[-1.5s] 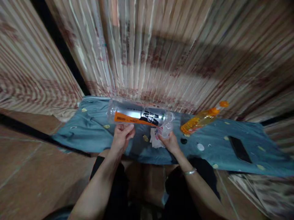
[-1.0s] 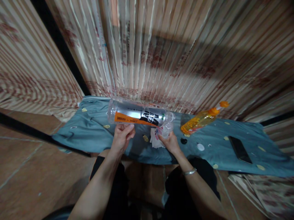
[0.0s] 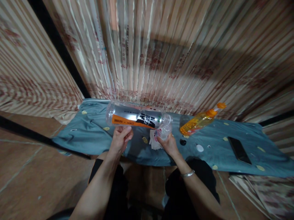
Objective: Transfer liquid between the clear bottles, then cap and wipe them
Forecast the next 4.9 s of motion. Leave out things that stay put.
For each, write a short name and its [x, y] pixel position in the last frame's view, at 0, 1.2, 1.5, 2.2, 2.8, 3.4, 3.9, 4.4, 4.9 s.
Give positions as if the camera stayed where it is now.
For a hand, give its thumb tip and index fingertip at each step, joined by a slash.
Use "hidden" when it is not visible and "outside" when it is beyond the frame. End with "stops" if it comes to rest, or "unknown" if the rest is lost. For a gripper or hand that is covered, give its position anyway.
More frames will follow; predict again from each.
large clear bottle with silver and orange label: [135, 116] [133, 119] [133, 119] [133, 119] [133, 119] [133, 119] [134, 121] stops
left hand: [133, 126]/[130, 128] [131, 129]/[128, 128] [131, 130]/[127, 128] [131, 130]/[127, 127] [131, 130]/[127, 127] [132, 130]/[128, 127] [132, 132]/[128, 131] [131, 134]/[127, 134] [131, 134]/[128, 136]
right hand: [158, 137]/[163, 130] [160, 140]/[162, 134] [159, 140]/[162, 132] [158, 139]/[162, 132] [157, 139]/[158, 133] [156, 141]/[159, 134] [156, 140]/[158, 134] [156, 140]/[159, 133] [156, 140]/[159, 132]

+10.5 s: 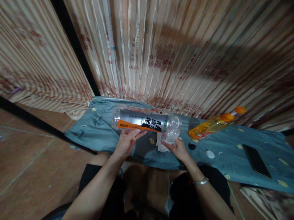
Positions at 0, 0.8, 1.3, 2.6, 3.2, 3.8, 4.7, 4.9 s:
left hand: [140, 130]/[138, 129] [140, 130]/[137, 131] [140, 130]/[137, 130] [139, 128]/[136, 128] [139, 127]/[136, 127] [139, 126]/[137, 125] [140, 126]/[136, 125] [140, 126]/[136, 121]

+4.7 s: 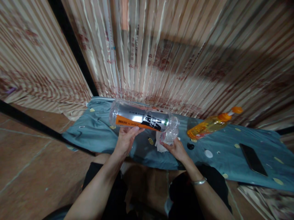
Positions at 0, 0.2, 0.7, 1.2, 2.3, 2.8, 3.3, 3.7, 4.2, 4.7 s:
left hand: [138, 127]/[135, 126] [138, 127]/[135, 122] [139, 126]/[135, 125] [139, 126]/[137, 128] [146, 129]/[141, 125] [146, 128]/[142, 125] stops

